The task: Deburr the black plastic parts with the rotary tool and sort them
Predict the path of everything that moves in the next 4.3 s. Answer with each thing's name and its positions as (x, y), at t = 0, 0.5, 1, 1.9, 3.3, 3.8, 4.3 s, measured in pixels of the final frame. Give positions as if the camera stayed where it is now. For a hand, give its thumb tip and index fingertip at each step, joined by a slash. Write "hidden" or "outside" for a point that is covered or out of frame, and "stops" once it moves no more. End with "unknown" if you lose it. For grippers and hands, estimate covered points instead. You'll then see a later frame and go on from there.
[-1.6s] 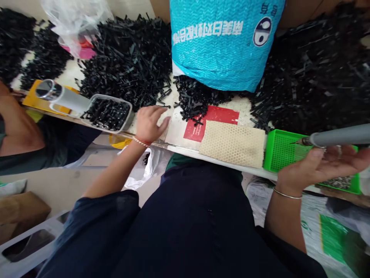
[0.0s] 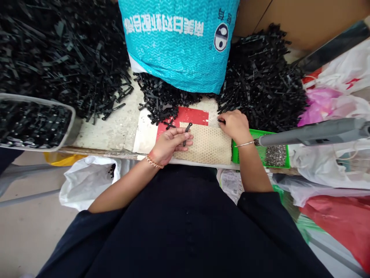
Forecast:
flat black plastic part: (187, 132) (189, 130) (196, 133) (199, 138) (184, 141) (190, 146) (169, 128)
curved black plastic part: hidden (230, 111) (224, 121) (209, 147) (192, 149) (198, 154) (177, 135)
left hand: (193, 134)/(188, 133) (195, 129)/(187, 130) (209, 136)/(199, 135) (205, 144)/(200, 139) (191, 145)/(184, 145) (196, 148)/(190, 151) (169, 132)/(163, 136)
right hand: (221, 122)/(218, 120) (227, 111)/(222, 108) unknown

